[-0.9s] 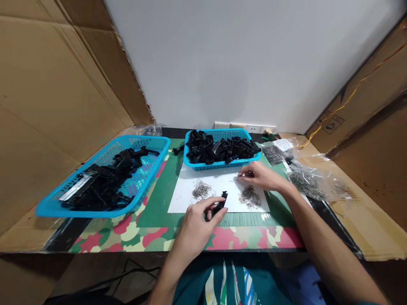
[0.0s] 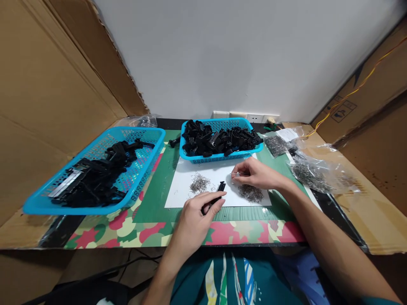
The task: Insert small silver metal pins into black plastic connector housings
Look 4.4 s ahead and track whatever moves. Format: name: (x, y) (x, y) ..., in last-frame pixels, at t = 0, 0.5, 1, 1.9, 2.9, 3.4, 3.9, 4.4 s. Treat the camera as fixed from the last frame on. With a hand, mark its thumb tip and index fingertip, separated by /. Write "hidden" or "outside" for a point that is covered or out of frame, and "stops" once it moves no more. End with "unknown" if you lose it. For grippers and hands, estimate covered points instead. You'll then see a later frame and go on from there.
black plastic connector housing: (215, 197) (216, 195) (214, 192) (205, 191) (201, 186) (205, 185) (210, 186) (211, 186)
thin metal needle tool: (237, 173) (234, 175) (229, 177) (220, 204) (225, 191) hidden hidden hidden
left hand: (223, 199)/(226, 193) (222, 199)/(227, 193) (221, 197)/(226, 192) (209, 191)/(210, 201) (205, 191)/(210, 190) (211, 192)/(216, 194) (215, 195)/(221, 193) (219, 195)/(224, 194)
right hand: (232, 180)/(235, 184) (236, 183)/(235, 184) (231, 182)/(236, 187) (215, 196)/(211, 197) (225, 192)/(221, 194) (239, 178)/(241, 181) (237, 186)/(245, 190) (231, 187)/(238, 189)

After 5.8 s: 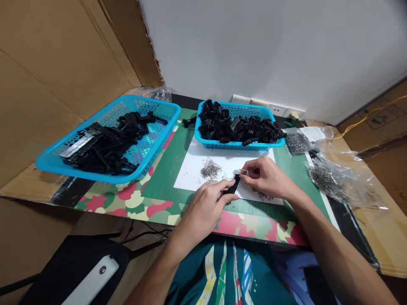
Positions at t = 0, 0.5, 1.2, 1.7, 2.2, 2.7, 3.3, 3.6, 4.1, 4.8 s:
black plastic connector housing: (231, 187) (231, 187) (232, 185) (231, 183) (204, 151) (219, 94) hidden hidden hidden hidden
thin metal needle tool: (244, 175) (243, 176) (245, 165) (246, 164) (242, 164) (243, 168) stops
left hand: (235, 194)/(240, 182) (233, 191)/(238, 182) (231, 191)/(238, 182) (227, 188)/(237, 183) (228, 141)/(227, 151) (229, 85)/(225, 85) (233, 112)/(229, 106) (237, 112)/(234, 109) (221, 94)/(223, 98) (154, 123)/(159, 122)
right hand: (244, 177)/(245, 183) (242, 177)/(243, 183) (241, 165)/(243, 171) (238, 169)/(240, 177) (240, 164)/(237, 164) (240, 164)/(238, 167) (240, 166)/(243, 174) (241, 165)/(244, 174) (250, 159)/(249, 166) (264, 173)/(265, 177)

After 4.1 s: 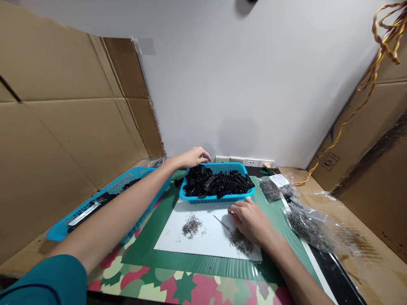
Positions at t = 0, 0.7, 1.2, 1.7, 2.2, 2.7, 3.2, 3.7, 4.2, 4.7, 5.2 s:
black plastic connector housing: hidden (157, 186) (150, 170) (188, 211) (215, 239) (218, 242) (209, 229) (206, 232) (204, 234) (201, 229) (207, 230)
left hand: (206, 162)/(209, 163) (158, 188)/(163, 186) (157, 170)/(156, 170) (190, 196)/(183, 201) (219, 250)/(217, 222) (216, 252)/(220, 234) (213, 244)/(218, 253) (208, 240)/(210, 258) (207, 242)/(205, 260) (203, 239)/(206, 257) (209, 244)/(214, 242)
right hand: (232, 212)/(233, 219) (248, 226)/(249, 231) (250, 221)/(249, 225) (252, 219)/(253, 224) (250, 220)/(250, 224) (243, 218)/(246, 221) (217, 234)/(219, 232) (211, 245)/(211, 246) (210, 250)/(207, 250) (207, 244)/(208, 247) (214, 238)/(220, 244)

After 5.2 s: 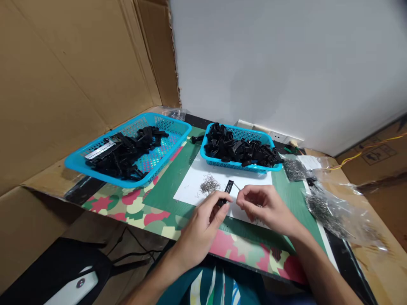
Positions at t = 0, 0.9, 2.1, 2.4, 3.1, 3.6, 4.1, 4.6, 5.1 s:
black plastic connector housing: (227, 191) (226, 199) (233, 201) (233, 203) (233, 200) (232, 198) (233, 205) (235, 202) (236, 202)
left hand: (229, 204)/(232, 203) (227, 201)/(229, 196) (229, 205)/(230, 214) (225, 211)/(230, 215) (226, 211)/(230, 215) (229, 204)/(231, 214) (228, 209)/(232, 193) (230, 208)/(236, 196) (232, 211)/(239, 197)
right hand: (236, 201)/(239, 206) (245, 190)/(245, 195) (239, 195)/(238, 200) (241, 195)/(241, 201) (241, 195)/(242, 201) (246, 190)/(249, 194) (246, 190)/(248, 194) (241, 189)/(244, 191) (240, 192)/(241, 195)

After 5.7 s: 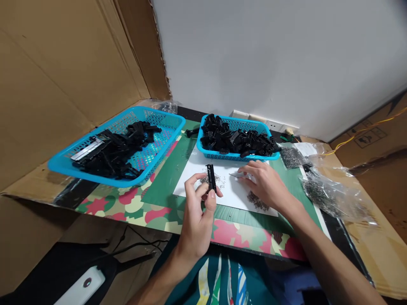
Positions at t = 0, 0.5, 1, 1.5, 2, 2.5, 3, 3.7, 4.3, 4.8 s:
black plastic connector housing: (211, 179) (203, 176) (212, 178) (209, 177) (210, 178) (210, 177) (213, 178) (216, 180) (216, 182) (222, 187)
left hand: (211, 189)/(208, 179) (212, 187)/(216, 188) (219, 188)/(223, 196) (215, 184)/(216, 197) (215, 185)/(215, 199) (209, 187)/(219, 189) (216, 191)/(210, 172) (218, 194)/(216, 171) (216, 194)/(217, 172) (213, 188)/(225, 179)
right hand: (240, 177)/(237, 176) (228, 180)/(226, 185) (221, 188)/(222, 193) (225, 201)/(217, 199) (225, 199)/(217, 199) (229, 192)/(222, 190) (226, 190)/(222, 191) (228, 193)/(221, 194) (221, 194)/(216, 198) (235, 186)/(222, 191)

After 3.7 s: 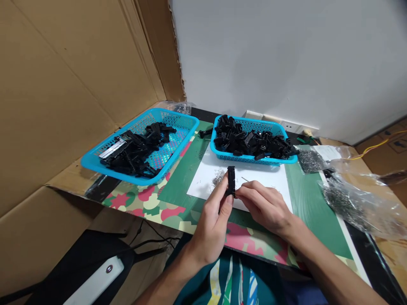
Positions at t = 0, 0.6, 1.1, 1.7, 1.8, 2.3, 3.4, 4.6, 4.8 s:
black plastic connector housing: (231, 181) (231, 183) (237, 189) (240, 187) (239, 188) (237, 191) (238, 188) (237, 197) (236, 198)
left hand: (233, 196)/(230, 171) (230, 196)/(231, 173) (228, 190)/(240, 180) (233, 196)/(237, 192) (233, 197)/(238, 193) (233, 200)/(239, 196) (234, 199)/(238, 195) (238, 201)/(241, 199) (238, 201)/(241, 199)
right hand: (243, 196)/(236, 196) (236, 196)/(231, 200) (250, 189)/(237, 192) (245, 193)/(239, 190) (244, 194)/(237, 192) (242, 197)/(238, 201) (242, 195)/(237, 201) (242, 184)/(245, 187) (242, 183)/(244, 188)

